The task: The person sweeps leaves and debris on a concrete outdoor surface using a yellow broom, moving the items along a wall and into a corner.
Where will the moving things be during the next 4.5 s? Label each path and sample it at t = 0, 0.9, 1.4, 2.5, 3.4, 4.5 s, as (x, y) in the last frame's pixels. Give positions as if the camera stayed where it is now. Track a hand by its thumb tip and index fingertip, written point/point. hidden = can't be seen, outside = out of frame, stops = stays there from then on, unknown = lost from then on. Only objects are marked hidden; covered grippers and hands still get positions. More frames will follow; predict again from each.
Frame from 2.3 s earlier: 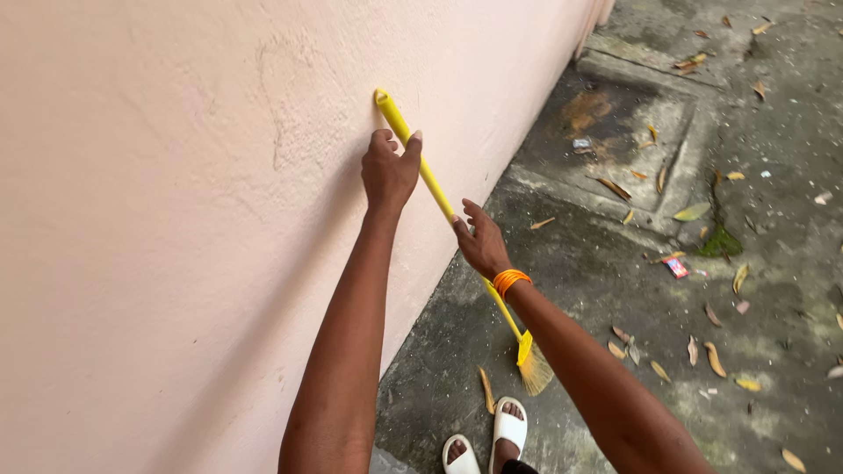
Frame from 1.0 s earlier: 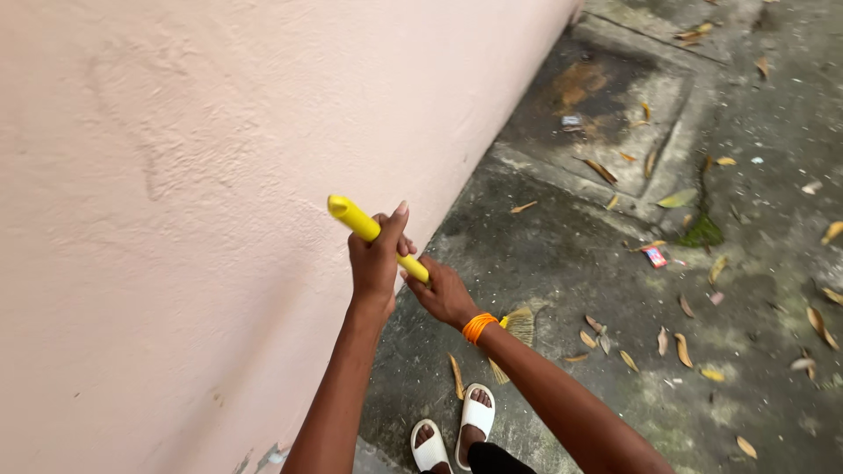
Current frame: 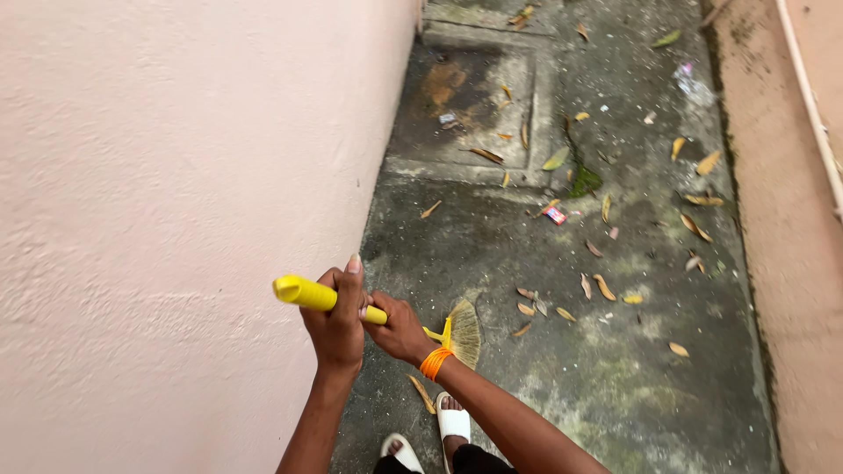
yellow broom: (378, 316) (446, 309) (429, 372) (436, 446) (431, 458) (432, 363)
left hand: (354, 264)/(353, 302) (452, 259)/(430, 294) (421, 357)/(388, 383) outside outside (456, 366)/(430, 372)
right hand: (360, 316)/(371, 313) (424, 300)/(436, 302) (417, 345)/(430, 361) (437, 393)/(437, 426) (416, 418)/(424, 435) (427, 359)/(440, 365)

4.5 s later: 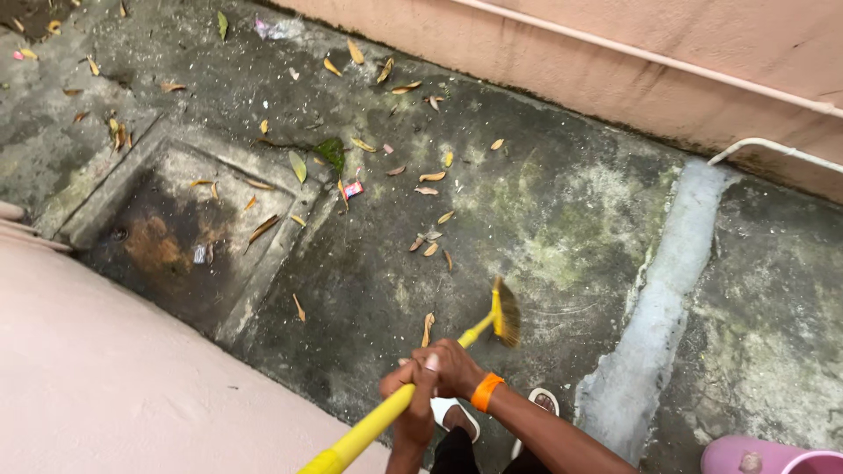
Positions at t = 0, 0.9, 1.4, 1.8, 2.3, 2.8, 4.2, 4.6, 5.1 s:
yellow broom: (424, 375) (386, 366) (372, 358) (380, 368) (389, 278) (389, 270) (357, 184) (298, 191) (341, 201)
left hand: (430, 360)/(427, 389) (403, 345)/(393, 369) (371, 343)/(376, 366) (396, 345)/(380, 373) (319, 313)/(309, 284) (381, 288)/(380, 297) (352, 207)/(355, 217) (310, 211)/(319, 217) (344, 210)/(347, 214)
right hand: (418, 379)/(428, 369) (363, 344)/(391, 353) (358, 332)/(387, 349) (363, 342)/(378, 355) (359, 265)/(370, 294) (352, 262)/(369, 286) (305, 179)/(331, 184) (259, 200)/(292, 191) (314, 210)/(341, 202)

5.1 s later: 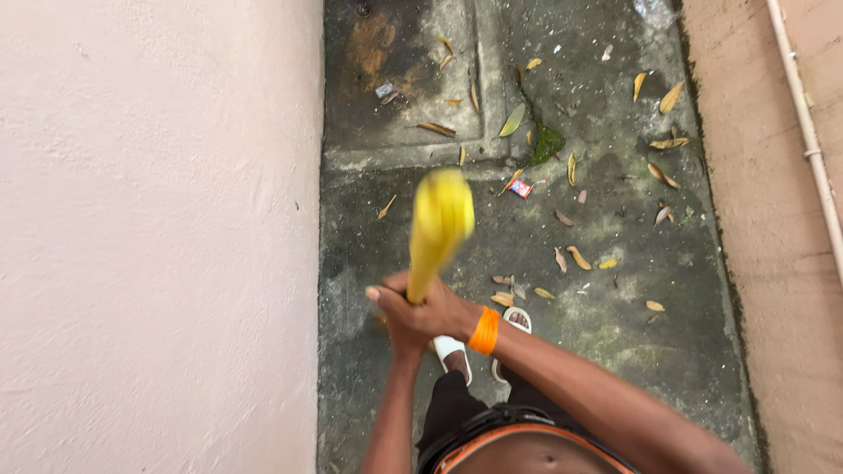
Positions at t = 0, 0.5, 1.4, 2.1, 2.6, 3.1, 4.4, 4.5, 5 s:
yellow broom: (418, 290) (442, 307) (444, 294) (442, 270) (409, 335) (405, 326) (455, 406) (452, 402) (417, 364)
left hand: (417, 287)/(420, 284) (438, 273)/(454, 288) (419, 278)/(433, 290) outside/(129, 456) outside unknown
right hand: (373, 295)/(404, 311) (400, 304)/(439, 311) (401, 287)/(429, 302) (406, 253)/(435, 278) (367, 336)/(401, 338) (367, 331)/(400, 332) (413, 419)/(432, 425) (410, 413)/(434, 417) (407, 373)/(429, 388)

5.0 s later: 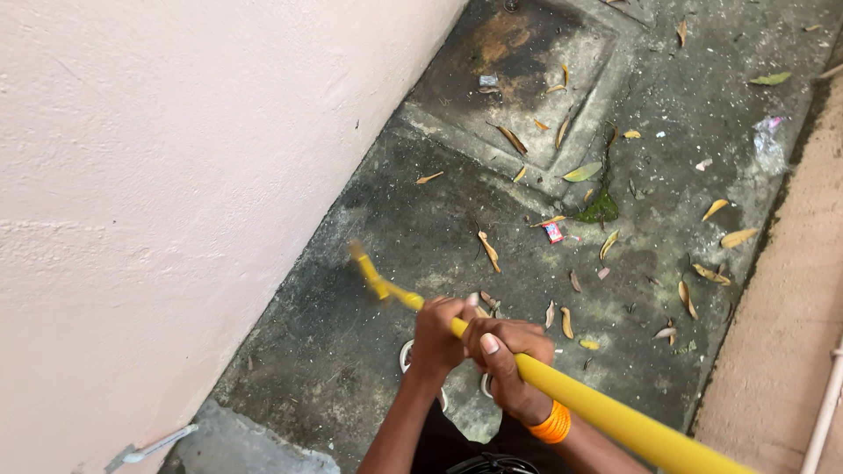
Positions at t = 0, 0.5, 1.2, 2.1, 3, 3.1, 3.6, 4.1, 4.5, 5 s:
yellow broom: (474, 336) (527, 304) (590, 326) (567, 339) (561, 387) (559, 398) (650, 380) (674, 404) (695, 365) (680, 373)
left hand: (475, 302)/(462, 323) (510, 270)/(499, 287) (551, 289)/(544, 312) (526, 320)/(520, 344) (546, 350)/(536, 371) (542, 359)/(535, 381) (616, 333)/(607, 352) (623, 363)/(621, 383) (674, 329)/(660, 347) (636, 343)/(627, 369)
right hand: (489, 337)/(492, 363) (543, 304)/(553, 323) (642, 336)/(660, 347) (567, 339)/(584, 356) (580, 386)/(583, 411) (582, 387)/(588, 418) (656, 388)/(673, 399) (693, 405)/(702, 422) (704, 371)/(715, 381) (706, 374)/(711, 389)

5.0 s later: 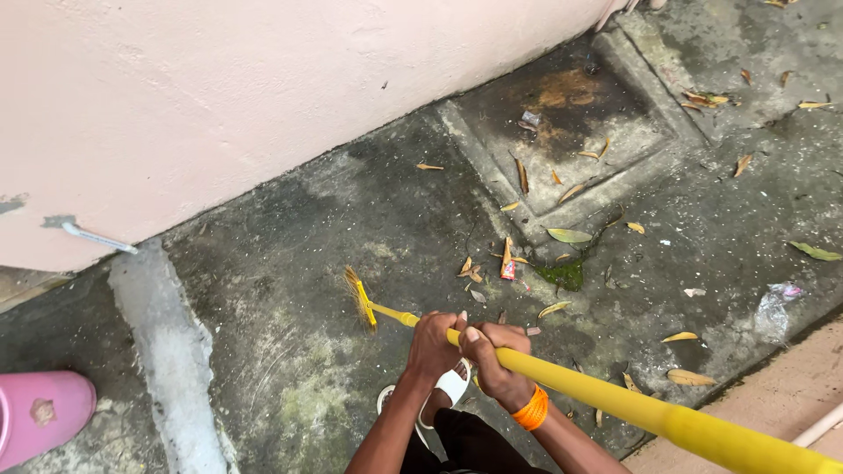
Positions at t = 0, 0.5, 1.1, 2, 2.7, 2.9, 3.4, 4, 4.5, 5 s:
yellow broom: (474, 345) (486, 309) (441, 306) (412, 325) (452, 339) (444, 341) (508, 345) (532, 346) (585, 324) (551, 289)
left hand: (469, 316)/(451, 336) (483, 300)/(470, 303) (431, 295)/(422, 299) (422, 296)/(408, 313) (470, 316)/(456, 329) (453, 316)/(437, 331) (513, 315)/(494, 327) (519, 314)/(504, 330) (584, 299)/(563, 315) (543, 267)/(530, 285)
right hand: (473, 332)/(473, 351) (458, 288)/(474, 311) (407, 285)/(427, 313) (400, 323)/(406, 333) (444, 341)/(450, 359) (449, 336)/(455, 360) (503, 343)/(510, 357) (555, 353)/(562, 373) (600, 331)/(615, 350) (588, 281)/(589, 305)

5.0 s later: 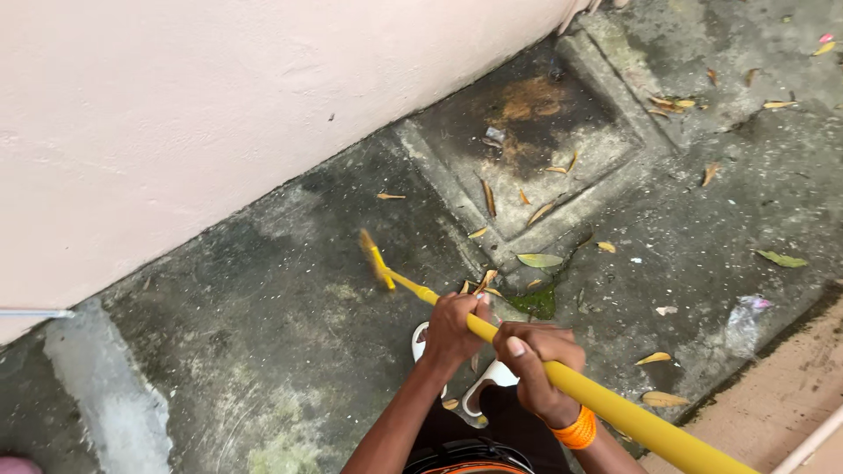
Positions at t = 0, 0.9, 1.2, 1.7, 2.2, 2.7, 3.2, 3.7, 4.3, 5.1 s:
yellow broom: (490, 333) (437, 303) (457, 303) (484, 293) (516, 290) (531, 290) (530, 270) (497, 266) (499, 232) (435, 193)
left hand: (489, 301)/(477, 320) (446, 274)/(434, 293) (467, 281)/(454, 294) (484, 275)/(476, 284) (515, 270)/(502, 282) (519, 277)/(510, 288) (526, 254)/(515, 269) (492, 255)/(482, 270) (501, 229)/(489, 245) (451, 186)/(441, 200)
right hand: (514, 340)/(518, 362) (441, 307)/(451, 326) (450, 308)/(467, 328) (495, 294)/(505, 310) (523, 284)/(534, 301) (570, 268)/(566, 299) (548, 253)/(540, 273) (526, 236)/(524, 266) (517, 201)/(514, 230) (423, 165)/(424, 187)

